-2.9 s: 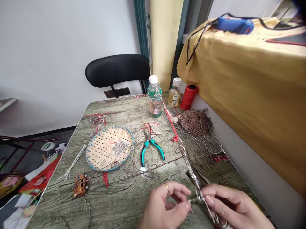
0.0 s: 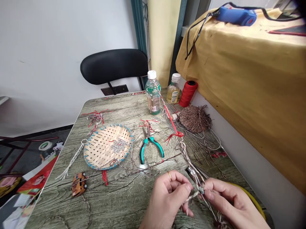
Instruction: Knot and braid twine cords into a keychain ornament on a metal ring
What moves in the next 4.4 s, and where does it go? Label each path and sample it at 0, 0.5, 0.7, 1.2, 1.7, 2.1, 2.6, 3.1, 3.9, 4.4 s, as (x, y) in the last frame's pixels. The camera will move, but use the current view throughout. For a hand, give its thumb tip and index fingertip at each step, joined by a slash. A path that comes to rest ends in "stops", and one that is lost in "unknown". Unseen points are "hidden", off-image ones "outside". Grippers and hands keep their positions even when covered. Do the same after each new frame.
knotted twine cords on a metal ring: (198, 187) (199, 185) (199, 186) (191, 170) (192, 170) (191, 170) (191, 165) (190, 163) (189, 159) (188, 155)
left hand: (192, 185)/(190, 190) (205, 192)/(198, 186) (202, 190)/(196, 187) (191, 166)/(189, 166) (188, 163)/(186, 163) (184, 176)/(183, 176) (165, 174)/(165, 179) (166, 168)/(170, 173) (188, 158)/(187, 159) (184, 154)/(180, 156)
right hand: (201, 190)/(206, 207) (201, 187)/(205, 202) (204, 186)/(208, 201) (213, 174)/(217, 188) (196, 169)/(186, 160) (192, 177)/(196, 183) (194, 175)/(193, 176) (191, 163)/(192, 174) (191, 159)/(193, 171) (196, 155)/(197, 162)

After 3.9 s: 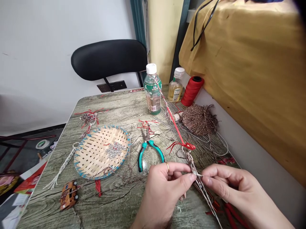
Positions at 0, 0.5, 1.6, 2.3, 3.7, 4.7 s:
knotted twine cords on a metal ring: (196, 174) (195, 169) (193, 168) (193, 166) stops
left hand: (196, 175)/(194, 173) (190, 169)/(186, 171) (187, 163)/(188, 165) (184, 167)/(184, 167) (186, 157)/(185, 161) (181, 155)/(178, 152)
right hand: (200, 178)/(201, 189) (206, 171)/(206, 178) (197, 153)/(192, 153) (192, 160)/(192, 165) (193, 156)/(194, 163) (191, 148)/(192, 156)

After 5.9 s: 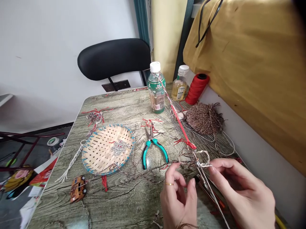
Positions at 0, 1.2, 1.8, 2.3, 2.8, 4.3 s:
knotted twine cords on a metal ring: (199, 165) (202, 170) (200, 173) (199, 172) (196, 173) (200, 175)
left hand: (189, 177)/(178, 164) (205, 173)/(205, 173) (204, 176)/(198, 182) (202, 177)/(198, 178) (203, 177)/(198, 179) (199, 169)/(192, 178)
right hand: (208, 168)/(210, 170) (210, 182)/(210, 172) (209, 191)/(215, 173) (210, 194)/(208, 193) unknown

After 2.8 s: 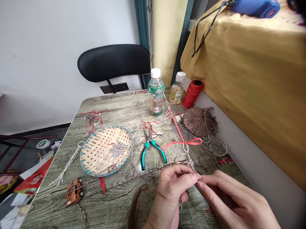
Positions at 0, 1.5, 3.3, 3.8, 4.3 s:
left hand: (199, 173)/(195, 175) (196, 166)/(190, 175) (193, 173)/(192, 178) (176, 164)/(178, 164) (193, 176)/(198, 175)

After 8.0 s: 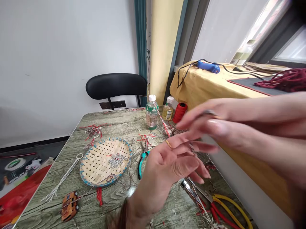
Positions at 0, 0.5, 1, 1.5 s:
knotted twine cords on a metal ring: (192, 175) (188, 172) (186, 171) (182, 167)

